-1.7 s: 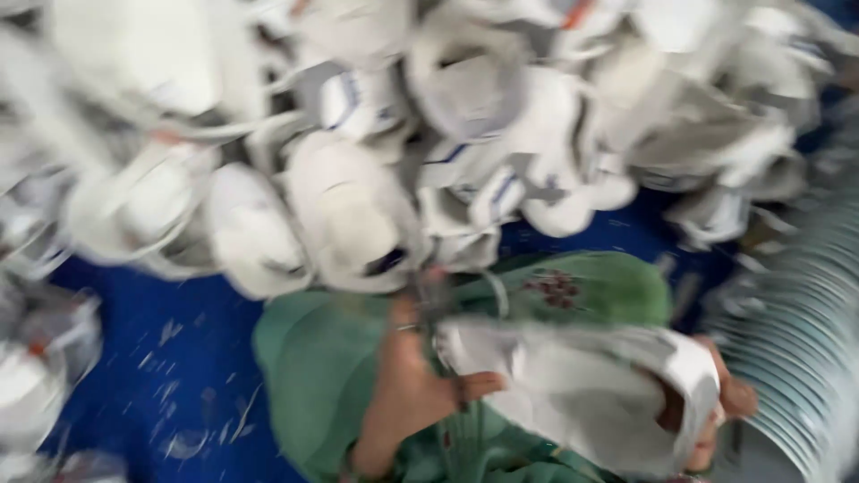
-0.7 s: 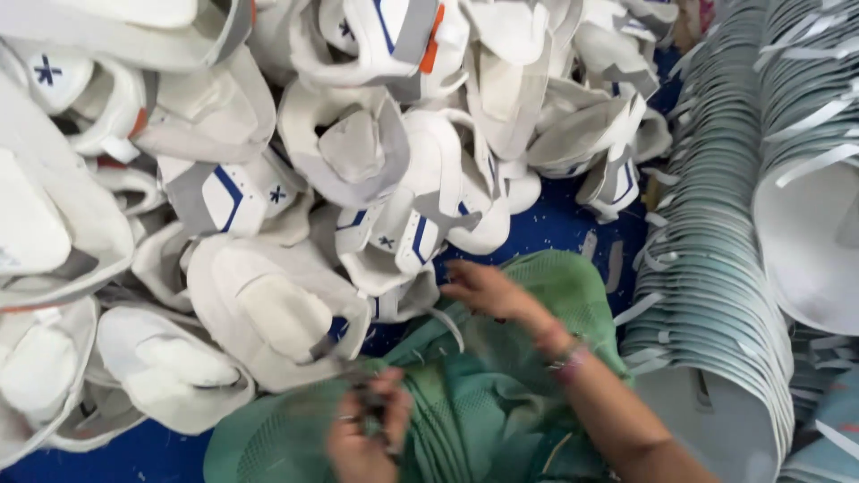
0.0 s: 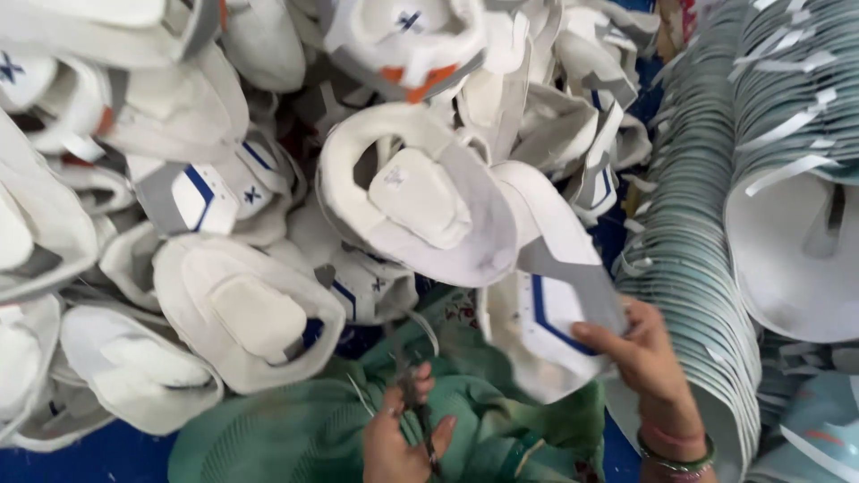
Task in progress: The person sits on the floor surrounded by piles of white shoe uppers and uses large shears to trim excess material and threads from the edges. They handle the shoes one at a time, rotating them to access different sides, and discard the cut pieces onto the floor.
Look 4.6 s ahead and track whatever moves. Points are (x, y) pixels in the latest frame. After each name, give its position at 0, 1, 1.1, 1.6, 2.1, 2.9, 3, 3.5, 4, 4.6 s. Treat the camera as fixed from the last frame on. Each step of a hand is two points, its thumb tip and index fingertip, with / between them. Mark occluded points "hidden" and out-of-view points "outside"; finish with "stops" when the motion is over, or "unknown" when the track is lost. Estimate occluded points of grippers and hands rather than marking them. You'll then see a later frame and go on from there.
large metal shears: (411, 396) (444, 341) (443, 332) (455, 343) (433, 325) (427, 346) (432, 350) (439, 370) (451, 374) (451, 370)
white shoe upper with grey and blue trim: (550, 288) (553, 291) (553, 298) (585, 287) (591, 267) (536, 317) (524, 311) (516, 310) stops
left hand: (448, 420)/(421, 378) (450, 398)/(458, 370) (448, 375)/(453, 354) (462, 389)/(466, 365) (456, 372)/(453, 345) (447, 399)/(444, 368) (451, 404)/(448, 373) (406, 416)/(399, 383) (408, 422)/(409, 377) (410, 404)/(407, 376)
right hand: (577, 331)/(570, 315) (612, 324)/(615, 304) (615, 334)/(617, 313) (664, 319)/(661, 302) (642, 332)/(625, 316) (518, 355)/(522, 323) (505, 346)/(510, 319) (531, 335)/(527, 319) stops

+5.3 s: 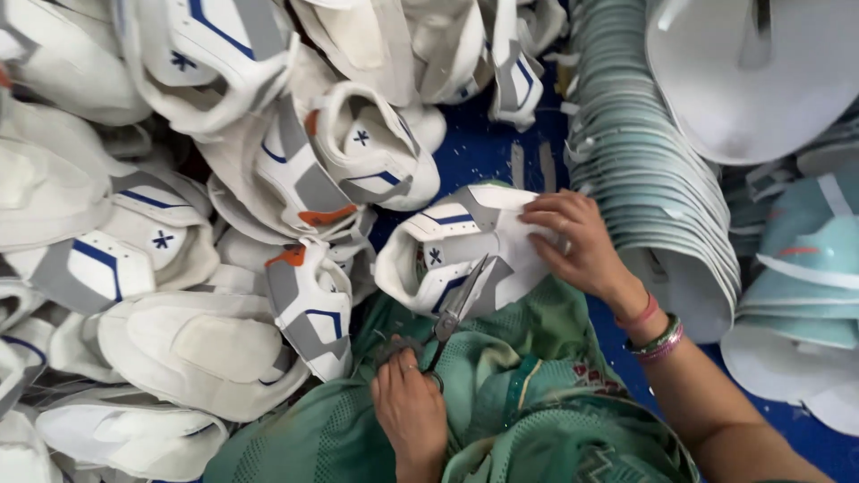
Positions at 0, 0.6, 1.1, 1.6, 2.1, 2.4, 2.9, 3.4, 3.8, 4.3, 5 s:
large metal shears: (446, 323) (451, 310) (448, 301) (449, 294) (432, 313) (415, 326) (408, 289) (408, 270) (416, 304) (415, 298) (408, 311)
white shoe upper with grey and blue trim: (467, 251) (463, 249) (464, 251) (461, 252) (469, 257) (474, 257) (530, 200) (517, 222) (511, 225) (508, 222) (516, 222)
left hand: (420, 375)/(407, 347) (422, 363)/(415, 335) (423, 357)/(410, 327) (421, 346)/(415, 325) (452, 357)/(446, 347) (445, 365)/(436, 349) (466, 304)/(451, 296) (450, 295)/(430, 292) (388, 346)/(376, 320) (379, 334)/(374, 312) (379, 352)/(370, 329)
right hand: (534, 238)/(525, 219) (512, 247)/(509, 244) (509, 237)/(511, 229) (521, 218)/(524, 208) (496, 182)/(489, 171) (470, 292)/(465, 266) (576, 202)/(549, 184) (469, 260)/(464, 238) (478, 230)/(477, 227) (477, 229)/(479, 230) (492, 260)/(489, 254)

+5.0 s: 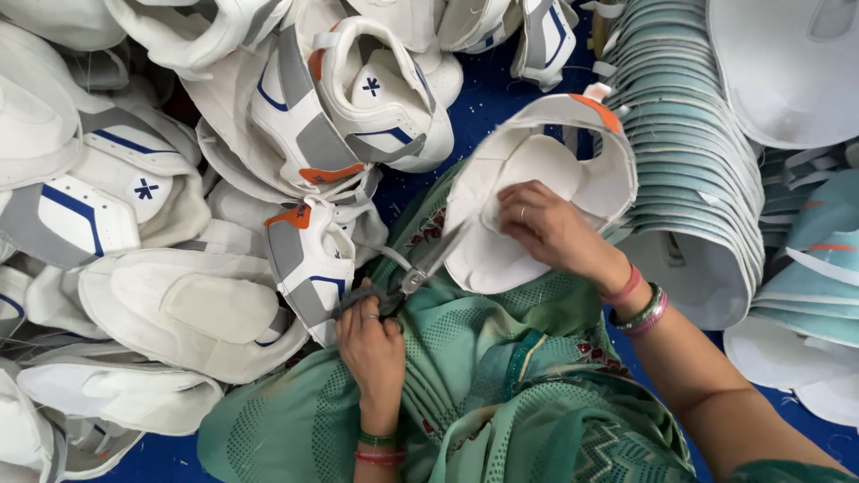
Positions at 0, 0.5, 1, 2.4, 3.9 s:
large metal shears: (413, 279) (432, 271) (427, 273) (313, 190) (431, 291)
white shoe upper with grey and blue trim: (537, 192) (529, 193) (529, 200) (504, 199) (526, 105)
left hand: (381, 319)/(374, 295) (387, 304)/(389, 283) (387, 308)/(381, 279) (407, 224)/(389, 223) (425, 349)/(415, 315)
right hand: (508, 233)/(506, 227) (497, 213)/(497, 208) (498, 214)/(501, 212) (630, 170)/(611, 158) (619, 131)/(566, 98)

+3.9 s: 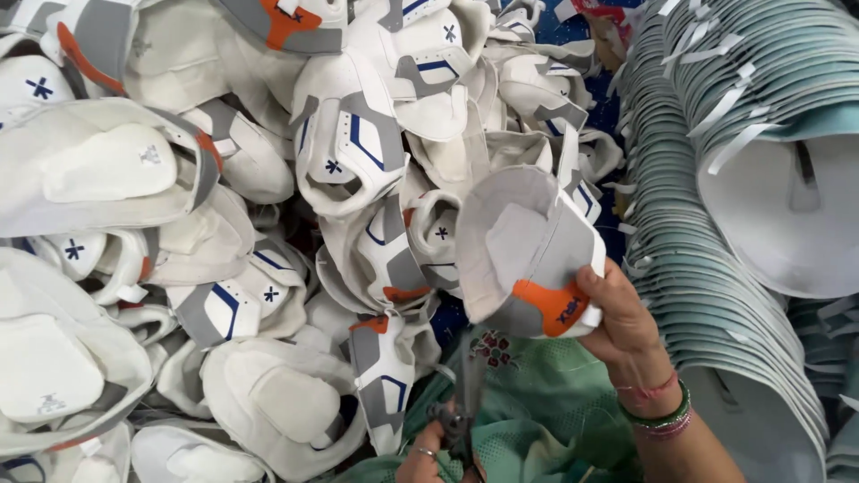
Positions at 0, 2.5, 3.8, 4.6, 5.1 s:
large metal shears: (463, 409) hidden (442, 438) (457, 409) (450, 402)
white shoe upper with grey and blue trim: (383, 378) (383, 378) (499, 347) stops
right hand: (590, 270)/(556, 248) (416, 400)/(404, 370) (503, 354)/(496, 340) (539, 375)/(531, 366) (598, 310)/(605, 298)

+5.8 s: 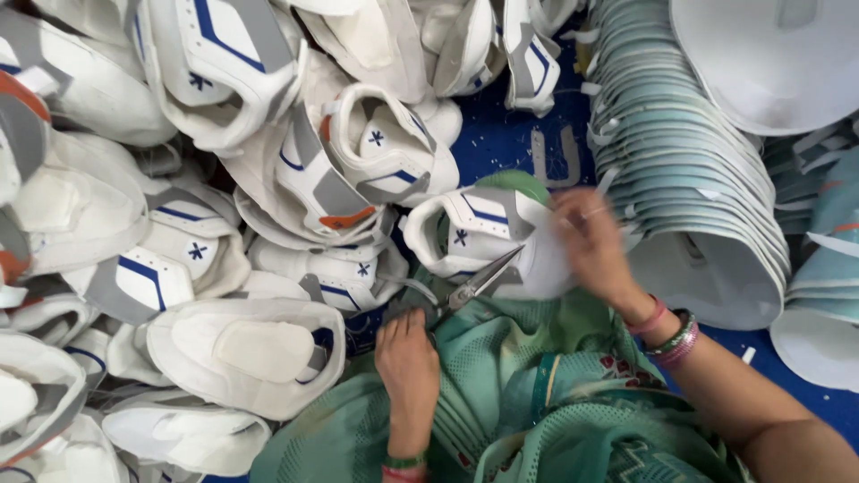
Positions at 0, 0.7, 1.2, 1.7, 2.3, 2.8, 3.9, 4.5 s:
large metal shears: (462, 295) (421, 330) (439, 263) (431, 276) (428, 289) (443, 289) (437, 274) (382, 261)
white shoe upper with grey and blue trim: (487, 241) (491, 243) (531, 214) (538, 219) (530, 218) stops
left hand: (419, 339)/(417, 314) (460, 349)/(439, 331) (475, 277)/(463, 289) (448, 310)/(422, 283) (405, 325)/(392, 305) (408, 319)/(403, 298) (396, 296)/(394, 277) (399, 281)/(376, 257)
right hand: (564, 221)/(569, 211) (508, 247)/(495, 204) (626, 177)/(641, 159) (505, 236)/(500, 228) (498, 232)/(499, 225) (505, 235)/(512, 223) (510, 221)/(512, 222) (508, 231)/(512, 233)

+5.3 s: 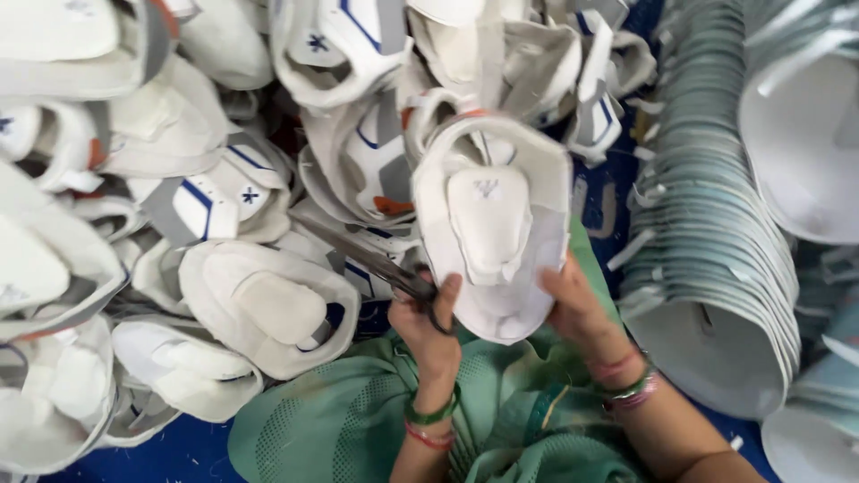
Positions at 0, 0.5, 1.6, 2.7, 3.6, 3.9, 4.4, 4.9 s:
large metal shears: (396, 275) (411, 351) (405, 341) (413, 313) (423, 306) (359, 323) (328, 305) (353, 333)
white shoe upper with grey and blue trim: (493, 225) (485, 186) (481, 196) (470, 191) (464, 233) (478, 226) (443, 294) (446, 309)
left hand: (451, 278)/(433, 286) (449, 386)/(413, 353) (414, 376)/(380, 341) (390, 356)/(368, 325) (393, 354)/(378, 330) (404, 355)/(394, 335) (395, 341)/(394, 316) (382, 348)/(376, 338)
right hand: (558, 256)/(531, 222) (513, 207)/(483, 189) (495, 204)/(487, 180) (495, 251)/(522, 178) (522, 234)/(512, 191) (535, 224)/(499, 215) (501, 237)/(474, 216) (500, 271)/(480, 243)

